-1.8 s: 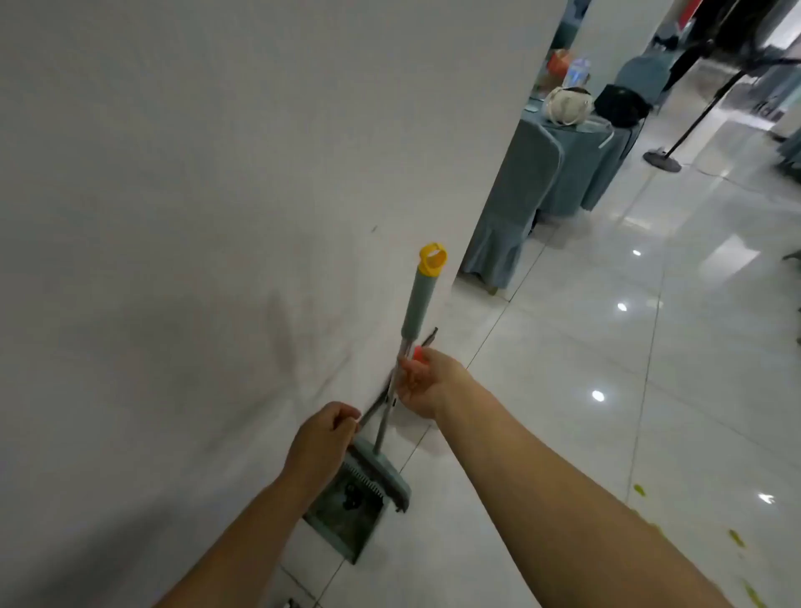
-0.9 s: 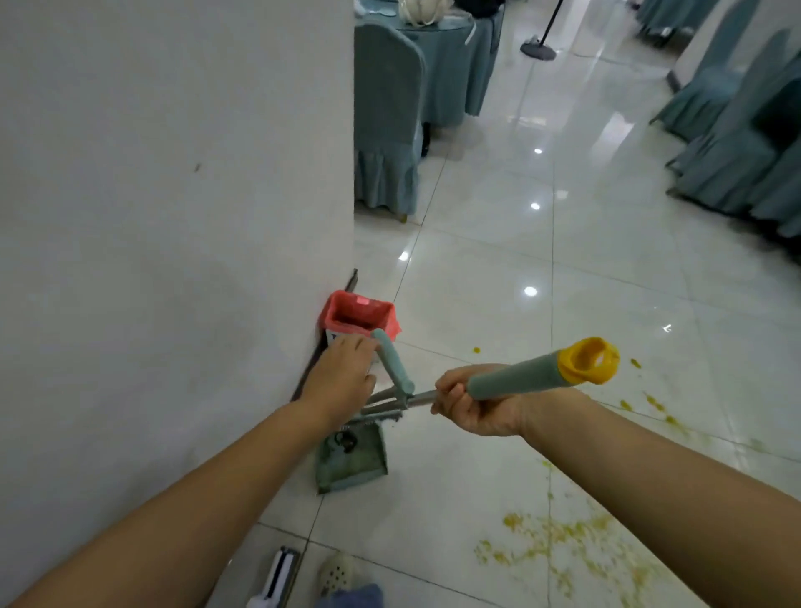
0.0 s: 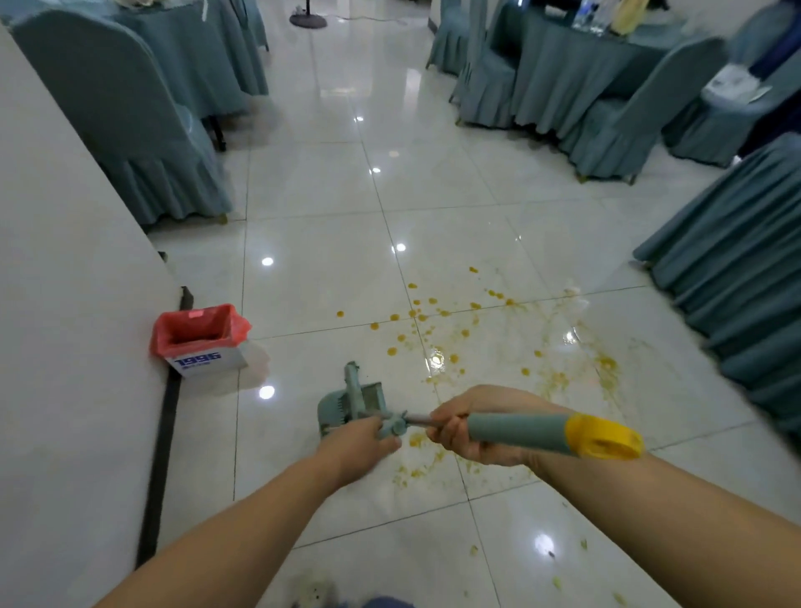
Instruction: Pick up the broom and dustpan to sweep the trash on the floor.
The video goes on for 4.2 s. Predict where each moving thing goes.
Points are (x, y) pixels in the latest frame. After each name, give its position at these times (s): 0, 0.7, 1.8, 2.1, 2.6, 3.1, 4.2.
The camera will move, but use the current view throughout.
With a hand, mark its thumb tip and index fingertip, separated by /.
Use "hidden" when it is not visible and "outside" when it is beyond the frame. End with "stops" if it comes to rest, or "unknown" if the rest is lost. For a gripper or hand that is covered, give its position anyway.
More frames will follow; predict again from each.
teal broom with yellow handle tip: (421, 420) (401, 387) outside outside outside outside outside
teal long-handled dustpan: (350, 409) (258, 405) (425, 524) (504, 600) outside (649, 579) (619, 428)
left hand: (400, 435)/(391, 436) (340, 378)/(325, 394) (422, 486)/(405, 507) (503, 553)/(484, 578) outside (611, 507)/(607, 531) (609, 394)/(588, 412)
right hand: (429, 417)/(429, 426) (410, 421)/(407, 427) outside outside outside outside outside

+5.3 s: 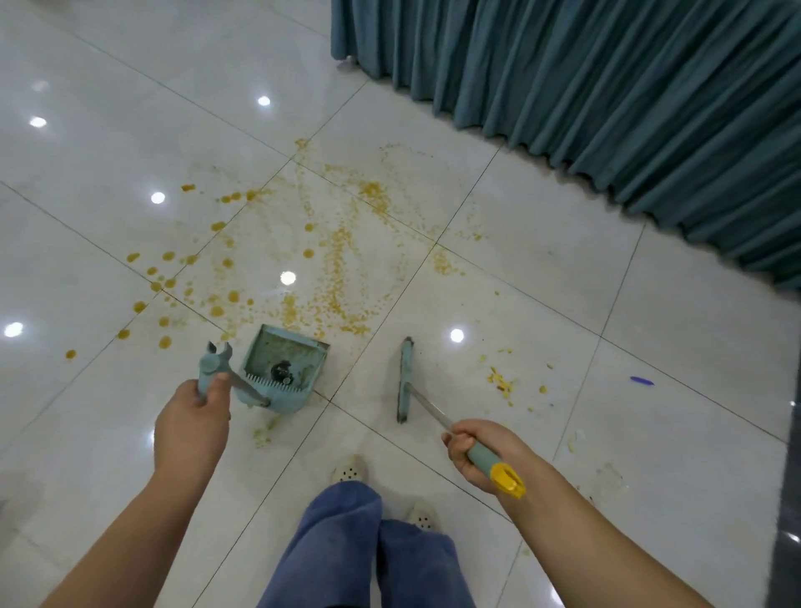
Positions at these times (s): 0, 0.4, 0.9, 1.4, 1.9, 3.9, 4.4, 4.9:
teal broom with yellow handle tip: (434, 411) (445, 389) (506, 371) (488, 303) (602, 319) (619, 195) (645, 294) (683, 440)
teal long-handled dustpan: (283, 369) (313, 332) (341, 303) (401, 285) (499, 270) (575, 121) (620, 164) (642, 283)
bunch of yellow food scraps: (501, 381) (501, 381) (501, 381) (501, 381) (501, 381) (501, 381) (501, 381) (621, 390)
left hand: (216, 368)/(222, 401) (261, 324)/(257, 356) (295, 289)/(288, 319) (362, 291)/(357, 314) (466, 259)/(455, 280) (562, 124)/(551, 131) (610, 155)/(590, 166) (607, 258)/(582, 272)
right hand: (451, 433)/(451, 432) (468, 403)/(462, 404) (531, 394)/(527, 396) (521, 312)/(510, 320) (633, 332)/(623, 333) (654, 219)/(656, 206) unknown

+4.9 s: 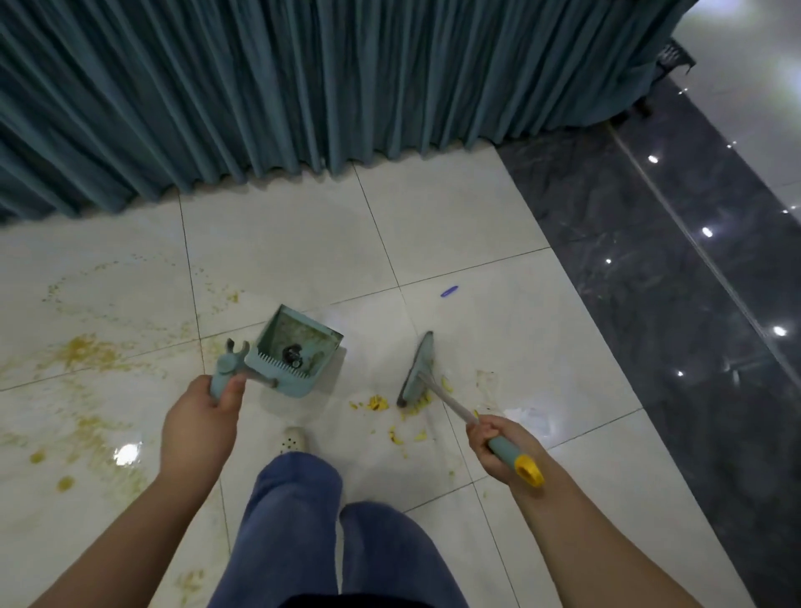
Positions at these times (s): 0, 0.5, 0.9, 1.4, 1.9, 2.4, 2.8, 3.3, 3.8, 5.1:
teal broom with yellow handle tip: (456, 405) (376, 459) (423, 487) (356, 582) (503, 526) (544, 601) (589, 596) outside outside (678, 540)
teal long-handled dustpan: (294, 351) (248, 444) (211, 516) (184, 605) outside outside outside outside outside (517, 602)
bunch of yellow food scraps: (390, 404) (394, 426) (397, 451) (422, 398) (422, 398) (422, 398) (509, 519) (426, 407) stops
left hand: (232, 371)/(229, 400) (191, 473)/(186, 507) (146, 535)/(141, 574) outside outside outside outside outside outside outside
right hand: (472, 424)/(477, 428) (404, 464)/(398, 467) (454, 495)/(446, 501) (401, 585)/(387, 605) (545, 529)/(538, 538) (584, 590)/outside (628, 600)/outside outside outside (698, 557)/(675, 539)

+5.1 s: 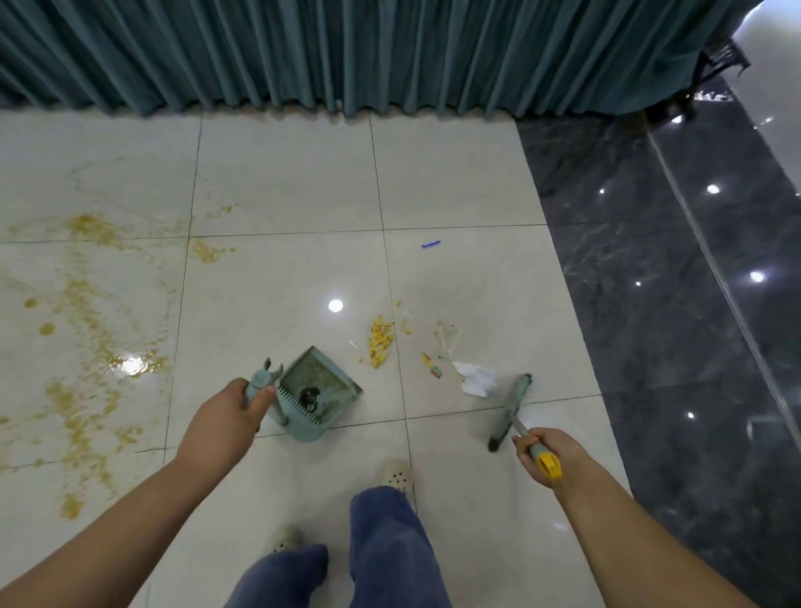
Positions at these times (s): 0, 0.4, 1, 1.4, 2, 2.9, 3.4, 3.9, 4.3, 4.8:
teal broom with yellow handle tip: (522, 430) (467, 355) (475, 321) (412, 296) (453, 231) (465, 235) (457, 309) (428, 356) (457, 335) (434, 347)
teal long-handled dustpan: (313, 394) (338, 366) (324, 332) (284, 281) (295, 224) (383, 210) (328, 333) (305, 426) (359, 412) (386, 401)
crumpled white tissue: (477, 379) (450, 336) (408, 310) (387, 318) (389, 333) (389, 333) (390, 340) (381, 355) (395, 353) (401, 360)
small blue plastic piece: (431, 244) (431, 244) (431, 244) (431, 244) (431, 244) (420, 190) (401, 231) (378, 281) (357, 329) (373, 327)
bunch of yellow food scraps: (379, 340) (379, 340) (379, 340) (379, 340) (379, 340) (379, 340) (373, 342) (363, 351) (374, 341) (386, 346)
small green wrapper: (436, 371) (425, 366) (388, 358) (388, 358) (388, 358) (388, 358) hidden hidden hidden hidden
left hand: (269, 382)/(255, 411) (303, 324)/(287, 351) (290, 280)/(273, 308) (247, 251)/(230, 276) (263, 197)/(248, 223) (323, 196)/(323, 224) (279, 322)/(274, 357) (280, 426)/(274, 462) (321, 410)/(318, 448) (351, 401)/(354, 437)
right hand: (530, 441)/(524, 434) (466, 366)/(463, 358) (484, 336)/(484, 337) (421, 312)/(421, 313) (468, 252)/(466, 251) (489, 248)/(490, 255) (494, 317)/(494, 325) (450, 373)/(451, 377) (480, 350)/(481, 353) (455, 355)/(455, 354)

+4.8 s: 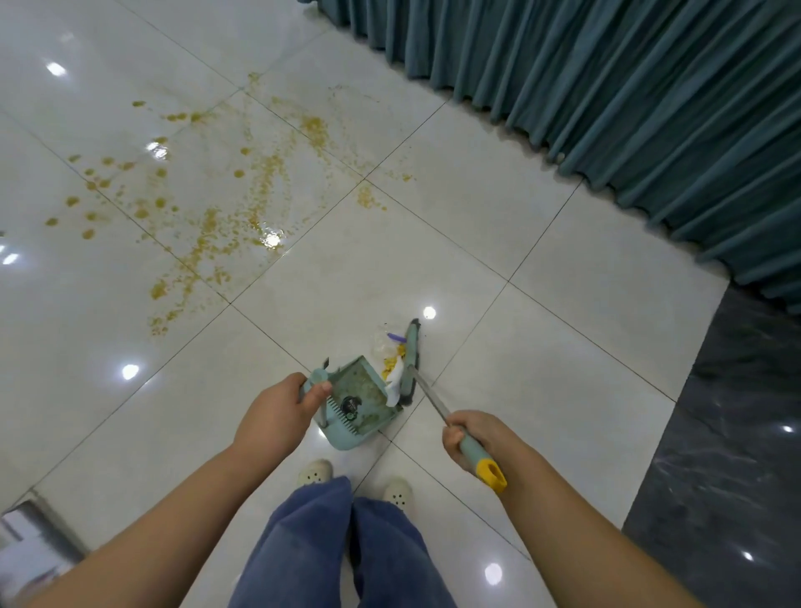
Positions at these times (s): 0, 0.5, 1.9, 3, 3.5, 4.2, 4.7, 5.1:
teal broom with yellow handle tip: (437, 401) (455, 372) (414, 418) (443, 416) (427, 441) (422, 455) (336, 516) (316, 437)
teal long-handled dustpan: (354, 402) (348, 397) (335, 396) (330, 420) (319, 437) (251, 490) (190, 520) (129, 521)
crumpled white tissue: (394, 382) (379, 377) (345, 406) (340, 436) (329, 455) (256, 512) (198, 541) (133, 543)
small blue plastic piece: (397, 337) (386, 336) hidden (331, 408) (319, 425) (240, 483) (171, 500) (114, 514)
bunch of yellow food scraps: (393, 361) (383, 355) (348, 390) (342, 418) (329, 435) (247, 497) (176, 535) (110, 534)
left hand: (328, 376)/(307, 404) (309, 383)/(298, 412) (302, 375)/(290, 400) (280, 405)/(267, 434) (267, 424)/(254, 457) (193, 480)/(174, 519) (146, 512)/(126, 549) (69, 524)/(49, 568)
right hand: (448, 424)/(448, 423) (466, 400)/(464, 404) (443, 444)/(439, 445) (487, 445)/(470, 441) (459, 469)/(453, 472) (441, 483)/(440, 489) (374, 549)/(367, 551) (342, 458)/(339, 463)

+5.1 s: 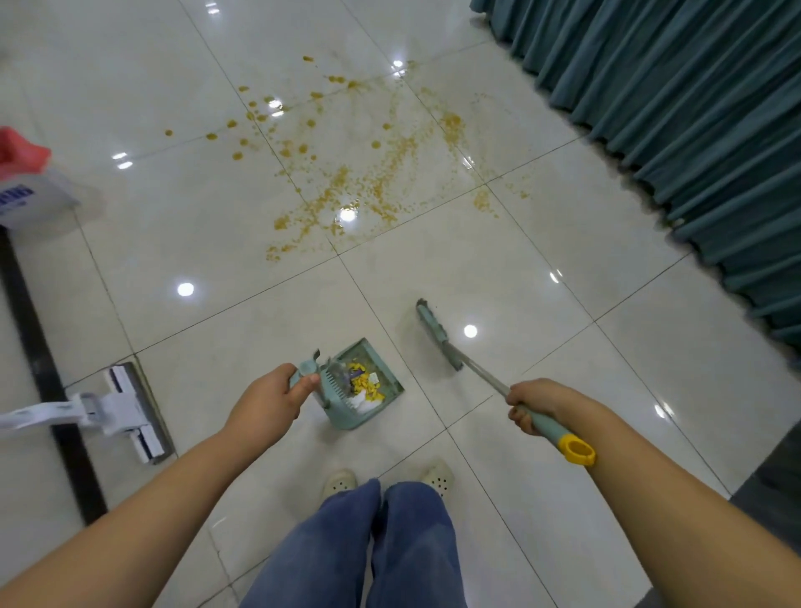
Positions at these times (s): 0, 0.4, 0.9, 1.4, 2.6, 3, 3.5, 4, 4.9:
teal broom with yellow handle tip: (491, 380) (437, 396) (458, 423) (449, 425) (560, 537) (493, 558) outside (446, 485) (239, 150)
teal long-handled dustpan: (357, 385) (346, 373) (340, 387) (317, 402) (388, 462) (426, 489) (433, 569) (318, 492) (4, 166)
crumpled white tissue: (363, 402) (352, 388) (346, 404) (323, 420) (388, 482) (425, 510) (439, 593) (333, 513) (32, 173)
small blue plastic piece: (355, 374) (342, 362) (337, 376) (314, 390) (387, 450) (429, 477) hidden hidden hidden
bunch of yellow food scraps: (367, 385) (353, 372) (350, 387) (326, 401) (398, 464) (435, 493) (444, 568) (331, 485) (11, 157)
left hand: (316, 369)/(298, 397) (314, 349)/(295, 375) (304, 367)/(286, 393) (269, 385)/(250, 413) (340, 437)/(311, 456) (384, 453)/(355, 477) (378, 538)/(354, 565) (200, 474)/(206, 511) outside
right hand: (510, 404)/(510, 408) (457, 424)/(454, 428) (499, 457)/(486, 451) (458, 448)/(458, 452) (560, 551)/(561, 565) (502, 605)/(490, 603) outside (468, 546)/(466, 533) (274, 175)/(266, 170)

